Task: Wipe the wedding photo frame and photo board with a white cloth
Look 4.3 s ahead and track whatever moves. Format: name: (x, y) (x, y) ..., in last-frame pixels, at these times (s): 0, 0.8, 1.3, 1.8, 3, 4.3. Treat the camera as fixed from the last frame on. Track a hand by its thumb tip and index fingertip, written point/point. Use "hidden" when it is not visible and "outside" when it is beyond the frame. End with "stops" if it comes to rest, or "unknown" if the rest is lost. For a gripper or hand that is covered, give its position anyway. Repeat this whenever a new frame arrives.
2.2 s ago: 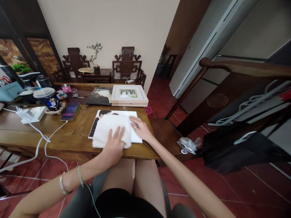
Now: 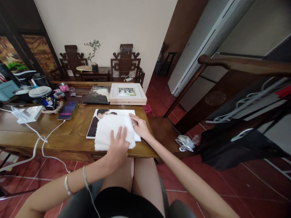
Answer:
folded white cloth: (115, 131) (122, 136) (120, 110) (101, 111) hidden (101, 135)
left hand: (122, 145)/(126, 145) (134, 148)/(135, 146) (131, 116)/(130, 112) (106, 118)/(110, 117) unknown
right hand: (131, 122)/(127, 118) (134, 116)/(128, 115) (127, 124)/(124, 119) stops

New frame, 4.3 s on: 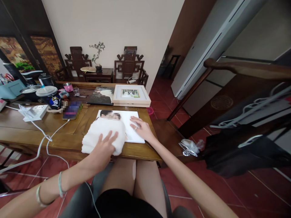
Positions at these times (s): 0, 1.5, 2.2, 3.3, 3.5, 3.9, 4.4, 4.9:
folded white cloth: (104, 135) (115, 117) (117, 123) (124, 112) (119, 116) (108, 124) (109, 115) (115, 136)
left hand: (104, 151)/(111, 151) (123, 128)/(125, 127) (128, 134)/(130, 130) (135, 118)/(134, 115) unknown
right hand: (130, 125)/(128, 120) (132, 124)/(128, 118) (135, 121)/(130, 116) (132, 125)/(128, 121) stops

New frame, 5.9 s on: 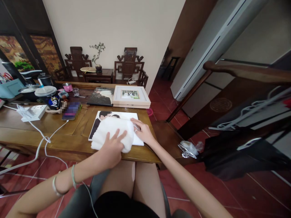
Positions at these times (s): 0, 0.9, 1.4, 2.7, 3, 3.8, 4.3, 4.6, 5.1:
folded white cloth: (113, 133) (104, 136) (96, 113) (105, 122) (111, 124) (110, 137) (98, 118) (98, 118) (109, 127)
left hand: (115, 150)/(122, 150) (105, 155)/(115, 153) (97, 122)/(105, 120) (110, 133)/(114, 132) (116, 137)/(120, 136) (113, 155)/(120, 154) (104, 128)/(107, 128) (104, 130)/(108, 129) (115, 140)/(119, 140)

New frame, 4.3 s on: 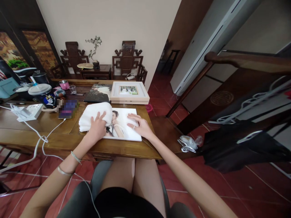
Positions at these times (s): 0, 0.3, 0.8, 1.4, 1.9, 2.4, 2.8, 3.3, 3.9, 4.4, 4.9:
folded white cloth: (95, 116) (95, 116) (106, 125) (123, 136) (118, 112) (105, 108) (109, 128) (109, 110) (110, 121) (110, 126) (105, 113)
left hand: (101, 126)/(105, 126) (102, 128)/(106, 127) (113, 138)/(117, 138) (132, 154)/(133, 154) (128, 118)/(128, 114) (117, 117)/(117, 111) (111, 143)/(119, 143) (113, 118)/(119, 117) (115, 134)/(120, 133) (115, 141)/(121, 139) (111, 121)/(115, 120)
right hand: (127, 124)/(126, 118) (127, 124)/(126, 117) (131, 119)/(128, 115) (138, 114)/(132, 111) (127, 124)/(125, 118) (128, 124)/(126, 117) (129, 124)/(126, 117) (128, 124)/(125, 118) (131, 123)/(125, 118) stops

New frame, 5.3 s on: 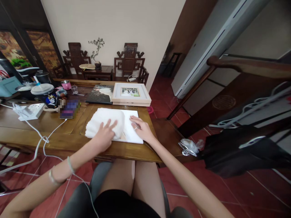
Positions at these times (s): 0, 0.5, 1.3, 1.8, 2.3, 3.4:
folded white cloth: (105, 124) (98, 114) (95, 117) (96, 132) (102, 112) (110, 115)
left hand: (106, 138)/(112, 137) (98, 125)/(109, 120) (99, 126)/(103, 127) (101, 148)/(107, 146) (106, 122)/(112, 120) (113, 128)/(117, 128)

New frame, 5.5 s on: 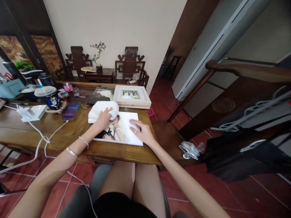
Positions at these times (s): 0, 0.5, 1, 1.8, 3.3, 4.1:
folded white cloth: (103, 111) (95, 140) (103, 115) (105, 126) (115, 139) (90, 140)
left hand: (112, 120)/(114, 116) (96, 157)/(103, 157) (106, 124)/(112, 121) (108, 138)/(114, 137) (125, 154)/(127, 148) (94, 155)/(99, 154)

